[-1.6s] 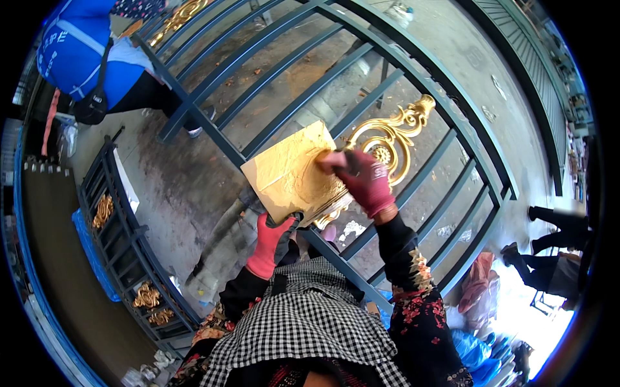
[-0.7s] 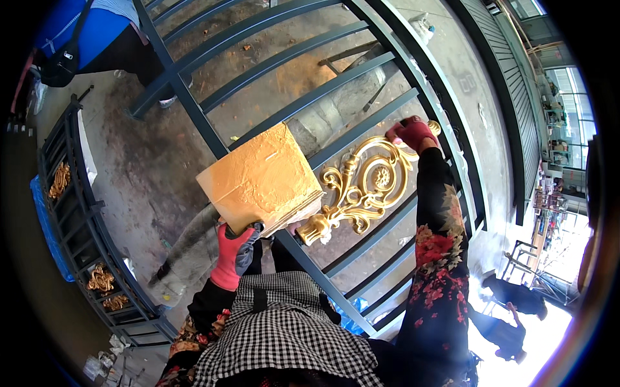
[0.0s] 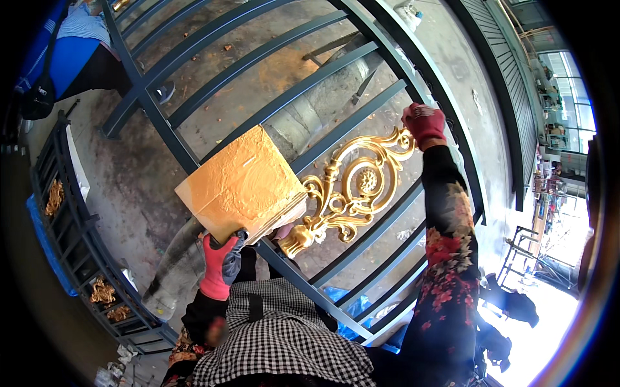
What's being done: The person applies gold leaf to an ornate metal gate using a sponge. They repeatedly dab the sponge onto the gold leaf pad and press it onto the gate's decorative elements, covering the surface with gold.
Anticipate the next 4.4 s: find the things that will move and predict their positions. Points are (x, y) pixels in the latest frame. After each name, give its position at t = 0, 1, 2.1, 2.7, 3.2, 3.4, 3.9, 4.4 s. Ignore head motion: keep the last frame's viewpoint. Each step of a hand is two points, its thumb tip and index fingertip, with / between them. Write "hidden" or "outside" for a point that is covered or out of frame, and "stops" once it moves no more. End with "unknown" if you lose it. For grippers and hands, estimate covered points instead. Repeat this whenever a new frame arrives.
square gold-coated cardboard pad: (241, 186) (252, 188) (272, 181) (279, 183) (271, 187) (277, 189) (275, 192) (260, 191)
small gold-stained sponge: hidden (417, 120) (410, 148) (404, 155) (395, 165) (384, 179) (383, 187) (372, 202)
left hand: (233, 234)/(230, 224) (247, 241)/(232, 227) (252, 232)/(244, 216) (258, 234)/(250, 219) (251, 240)/(251, 230) (254, 242)/(252, 230) (253, 245)/(250, 233) (236, 246)/(237, 232)
right hand: (400, 117)/(408, 119) (422, 111)/(427, 114) (413, 152)/(407, 150) (406, 156)/(400, 156) (398, 168)/(398, 170) (391, 180)/(388, 182) (387, 191)/(385, 191) (374, 200)/(378, 205)

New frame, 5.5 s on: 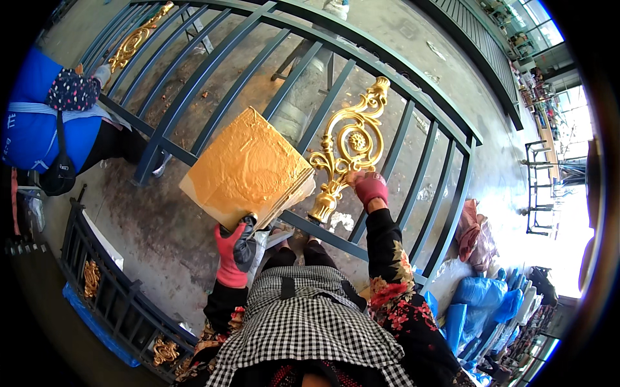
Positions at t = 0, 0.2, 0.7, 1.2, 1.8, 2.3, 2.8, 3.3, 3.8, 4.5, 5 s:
square gold-coated cardboard pad: (247, 169) (243, 170) (256, 180) (251, 186) (272, 182) (276, 186) (270, 190) (246, 189) (241, 191) (241, 192) (239, 195)
small gold-stained sponge: (352, 178) (354, 179) (341, 181) (331, 164) (300, 149) (294, 193) (337, 168) (340, 137) (344, 156) (332, 145) hidden
left hand: (241, 225)/(242, 217) (240, 223)/(240, 215) (257, 222)/(255, 213) (254, 227)/(251, 219) (272, 222)/(269, 215) (285, 226)/(279, 218) (275, 227)/(271, 220) (257, 226)/(253, 219) (252, 225)/(252, 220) (251, 227)/(250, 222) (253, 231)/(250, 226)
right hand: (356, 173)/(359, 180) (356, 177)/(360, 184) (344, 178)/(350, 179) (329, 162)/(336, 161) (307, 155)/(306, 145) (299, 199)/(304, 183) (344, 174)/(347, 169) (336, 140)/(345, 138) (343, 154)/(351, 151) (333, 144)/(342, 139) (336, 146)/(336, 143)

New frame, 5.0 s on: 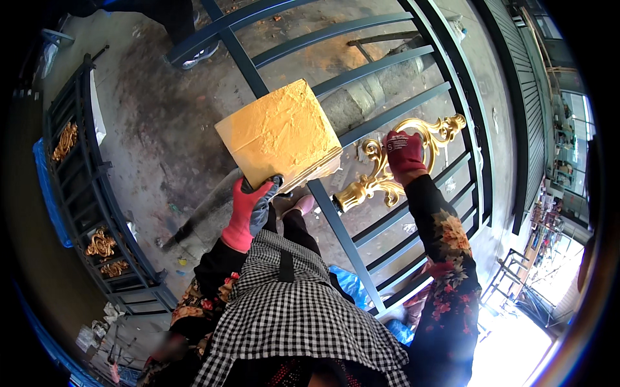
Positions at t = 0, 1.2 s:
right hand: (392, 147)/(393, 144) (392, 132)/(401, 130)

